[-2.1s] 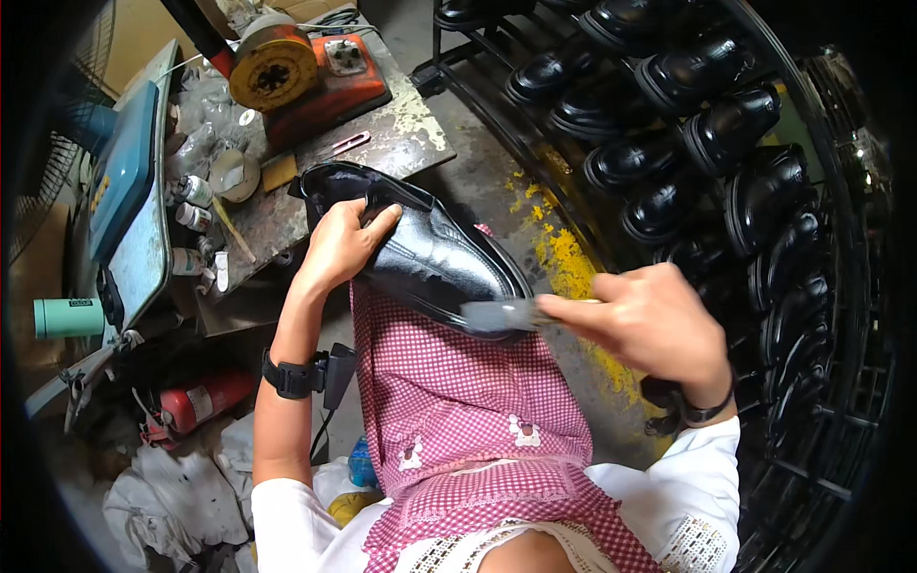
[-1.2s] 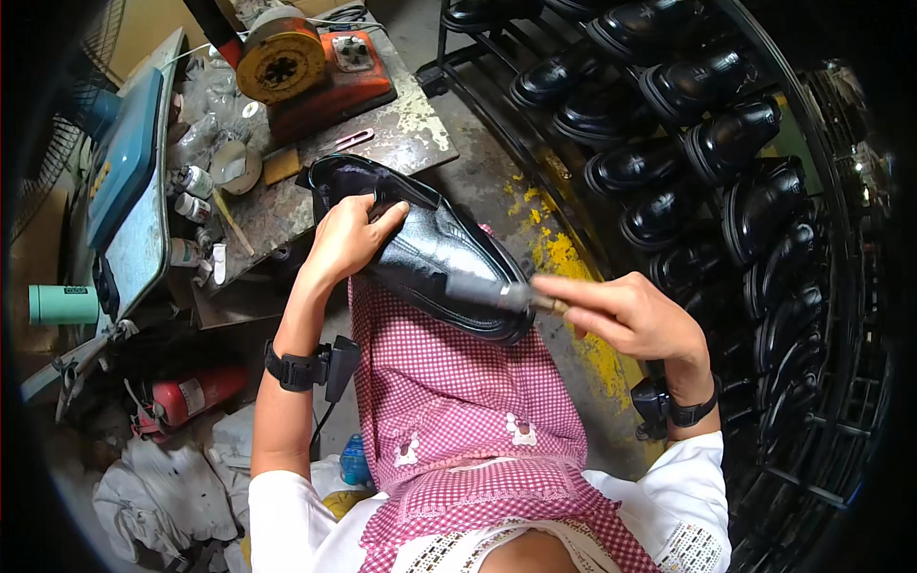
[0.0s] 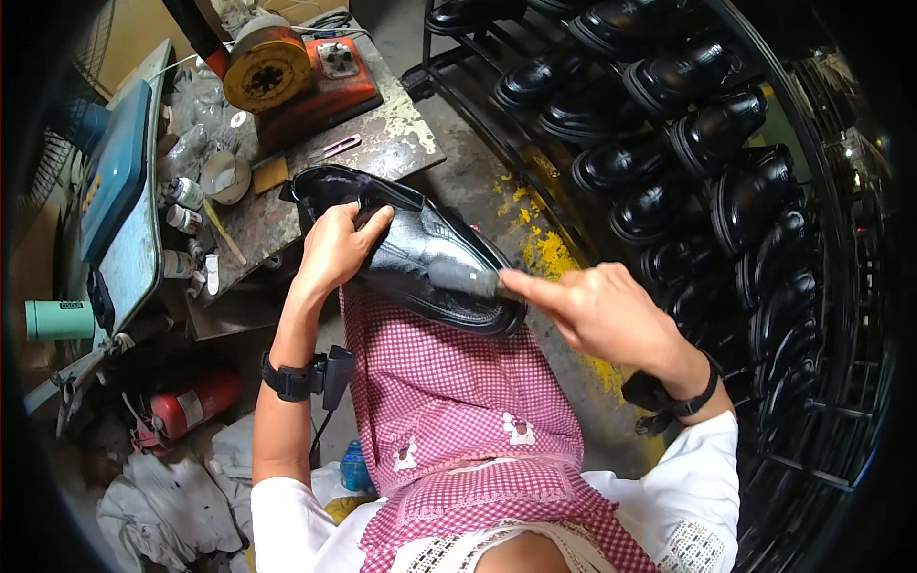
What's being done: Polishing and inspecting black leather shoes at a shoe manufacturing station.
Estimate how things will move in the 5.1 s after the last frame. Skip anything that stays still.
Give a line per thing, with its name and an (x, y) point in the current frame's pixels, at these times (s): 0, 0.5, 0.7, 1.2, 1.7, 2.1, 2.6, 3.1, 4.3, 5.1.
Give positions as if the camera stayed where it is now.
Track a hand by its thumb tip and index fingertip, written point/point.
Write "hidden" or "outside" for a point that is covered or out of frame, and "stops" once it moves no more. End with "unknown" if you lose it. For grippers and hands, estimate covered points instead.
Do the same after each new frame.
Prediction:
grey-tipped polishing brush: (490, 284) (540, 304) (540, 308) (501, 310) (545, 260) (514, 304) (515, 279) (634, 188) (550, 139) (480, 63)
black leather shoe: (413, 254) (412, 254) (412, 252) (413, 251) (417, 251) (414, 250) (412, 251) (413, 254) (502, 91) (500, 33)
left hand: (389, 214)/(367, 230) (392, 212)/(365, 233) (387, 214)/(363, 234) (391, 212)/(365, 233) (392, 210)/(365, 230) (392, 208)/(367, 228) (386, 209)/(363, 231) (379, 215)/(370, 230) (489, 276)/(497, 259) (476, 277)/(477, 262)
right hand: (557, 308)/(517, 273) (594, 322)/(565, 299) (587, 322)/(557, 302) (563, 310)/(530, 292) (589, 287)/(559, 260) (576, 318)/(547, 296) (566, 292)/(533, 272) (635, 237)/(623, 217) (510, 150)/(522, 161) (458, 66)/(453, 85)

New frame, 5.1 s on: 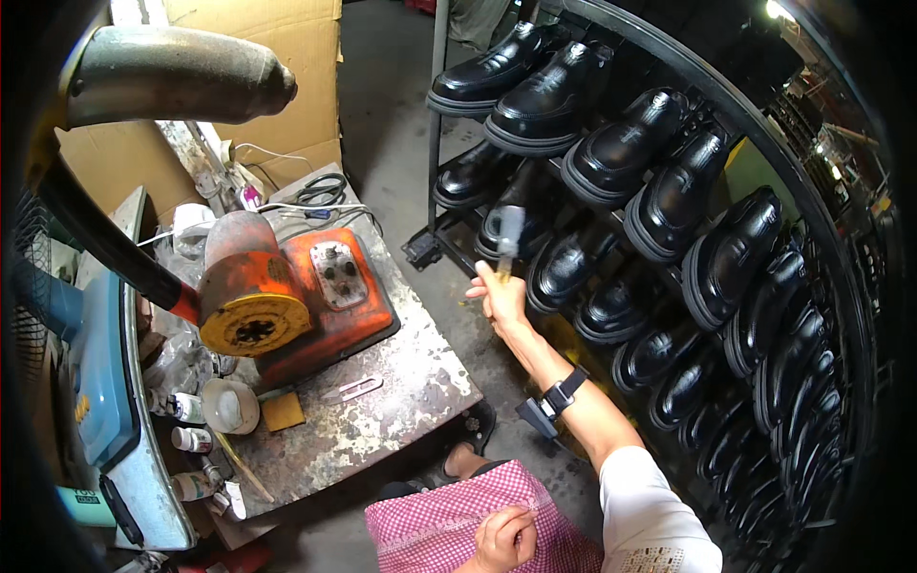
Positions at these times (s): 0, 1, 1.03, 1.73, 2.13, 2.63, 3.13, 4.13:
grey-tipped polishing brush: (507, 248) (494, 185) (490, 183) (588, 376) (617, 477) (623, 499) (641, 493) (612, 493)
black leather shoe: (471, 176) (478, 167) (474, 168) (503, 344) (526, 465) (532, 503) (549, 472) (458, 449)
left hand: (529, 522)/(531, 514) (518, 510)/(522, 508) (518, 510)/(523, 508) (494, 501)/(488, 494) (507, 477)/(486, 466) (513, 512)/(514, 527) outside (472, 486)/(446, 460)
right hand: (483, 257)/(478, 277) (466, 171)/(459, 193) (463, 170)/(460, 192) (567, 416)/(569, 435) (581, 518)/(589, 508) (584, 546)/(587, 538) (610, 536)/(604, 548) (560, 552)/(574, 526)

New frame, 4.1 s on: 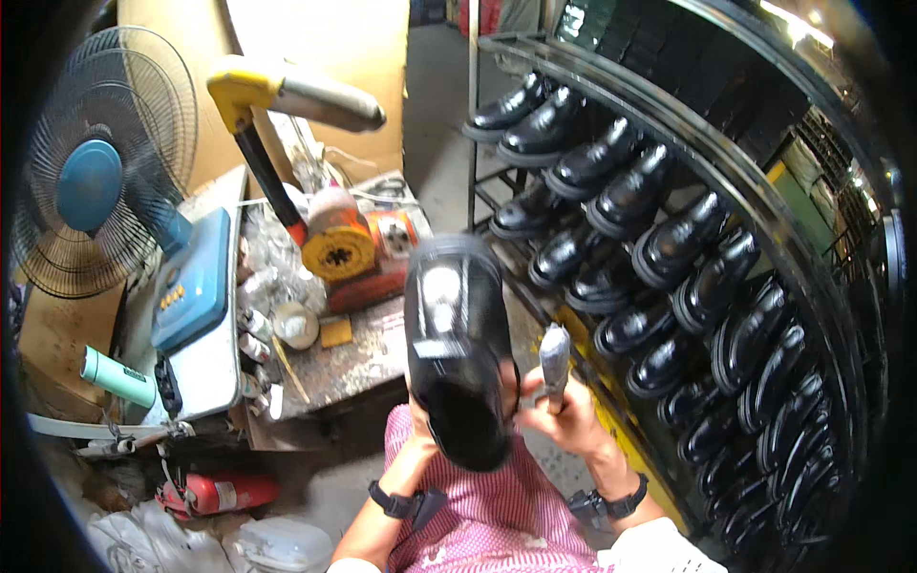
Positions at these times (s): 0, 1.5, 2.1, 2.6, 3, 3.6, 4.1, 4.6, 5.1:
grey-tipped polishing brush: (555, 370) (529, 242) (533, 225) (517, 190) (508, 264) (538, 209) (531, 213) (525, 216) (510, 242)
black leather shoe: (458, 348) (502, 226) (500, 214) (502, 182) (506, 189) stops
left hand: (466, 391)/(450, 357) (529, 423)/(529, 413) (526, 411)/(528, 401) (525, 411)/(528, 403) (521, 415)/(527, 407) (529, 422)/(534, 414) stops
right hand: (515, 417)/(526, 394) (511, 260)/(538, 243) (509, 237)/(516, 238) (507, 187)/(532, 194) (494, 270)/(489, 283) (556, 224)/(560, 214) (545, 193)/(560, 184) (544, 226)/(548, 224) (530, 255)/(535, 252)

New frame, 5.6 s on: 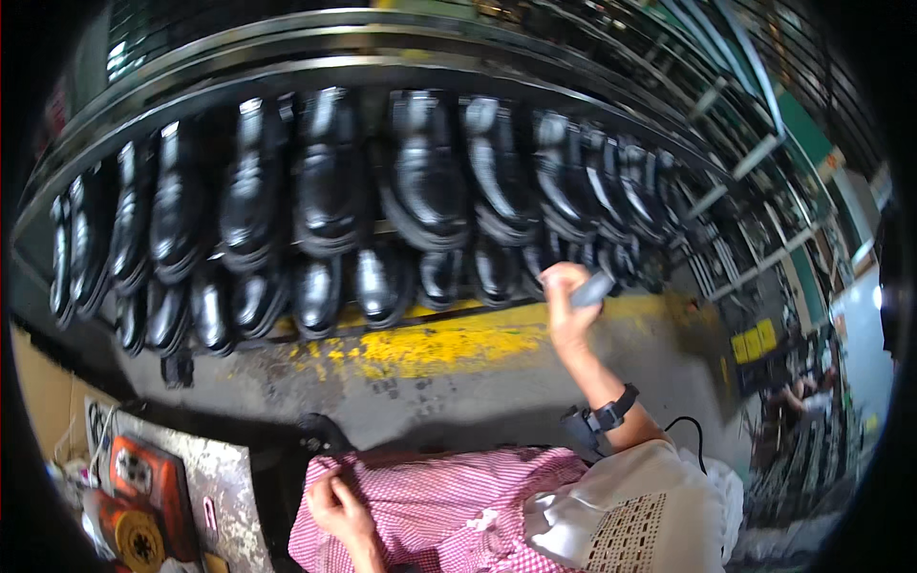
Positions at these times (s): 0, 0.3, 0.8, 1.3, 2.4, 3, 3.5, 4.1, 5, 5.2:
grey-tipped polishing brush: (589, 291) (676, 277) (686, 298) (695, 319) (549, 410) (213, 569) outside outside outside outside
black leather shoe: (673, 198) (673, 198) (664, 194) (667, 260) (367, 452) outside outside outside outside outside
left hand: (336, 480)/(337, 474) (324, 479)/(318, 474) (311, 472)/(301, 469) (320, 466)/(312, 462) (311, 477)/(285, 466) outside outside outside outside outside
right hand: (554, 275)/(554, 277) (691, 247)/(679, 265) (674, 208)/(666, 225) (678, 327)/(665, 328) (480, 444)/(481, 385) (238, 552)/(217, 555) outside outside outside outside

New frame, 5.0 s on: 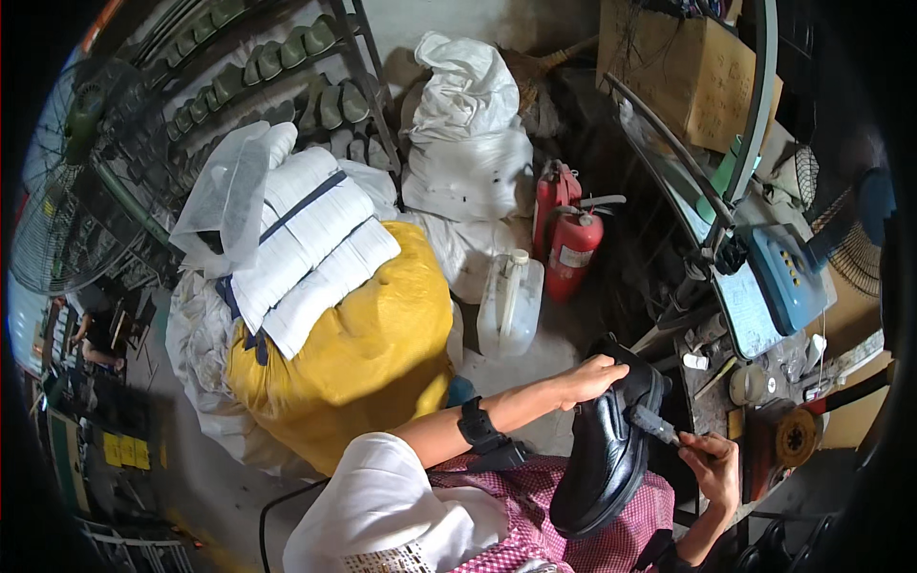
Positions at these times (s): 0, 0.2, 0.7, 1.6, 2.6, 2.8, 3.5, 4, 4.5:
grey-tipped polishing brush: (665, 431) (653, 442) (647, 450) (650, 483) (627, 516) (634, 497) (624, 524) (656, 508) (595, 509)
black leather shoe: (608, 437) (601, 439) (602, 413) (615, 452) (604, 457) (604, 458) (605, 462) (600, 461) (614, 465)
left hand: (629, 366)/(613, 384) (614, 363)/(603, 380) (620, 342)/(619, 356) (643, 400)/(642, 411) (639, 402)/(637, 414) (642, 406)/(639, 417) (650, 413)/(641, 424) (643, 414)/(632, 423) (651, 445)/(636, 430)
right hand: (682, 453)/(685, 437) (673, 462)/(679, 443) (667, 479)/(671, 460) (651, 510)/(655, 498) (634, 537)/(641, 523) (638, 526)/(646, 514) (635, 540)/(641, 525) (652, 531)/(656, 520) (607, 538)/(617, 523)

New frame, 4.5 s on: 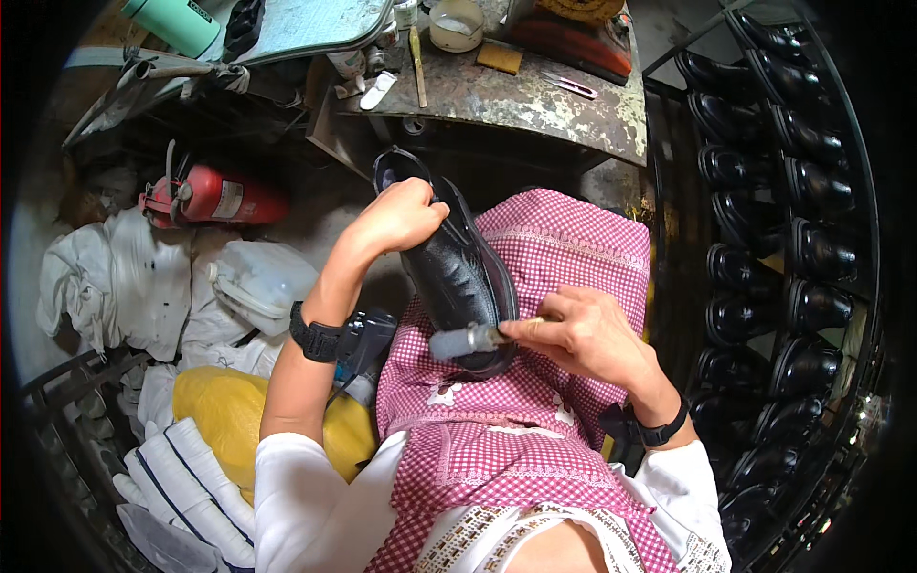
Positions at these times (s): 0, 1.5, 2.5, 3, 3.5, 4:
grey-tipped polishing brush: (484, 338) (519, 349) (546, 293) (722, 268) (690, 368) (623, 543)
black leather shoe: (451, 265) (462, 264) (454, 264) (699, 97) (763, 254) (689, 474)
left hand: (446, 207)/(418, 217) (466, 208)/(441, 214) (454, 208)/(426, 205) (584, 210)/(609, 183) (756, 295)/(735, 296) (711, 470)/(723, 484)
right hand: (541, 331)/(523, 315) (563, 345)/(550, 332) (598, 315)/(589, 290) (683, 268)/(670, 252) (655, 351)/(670, 345) (616, 510)/(627, 508)

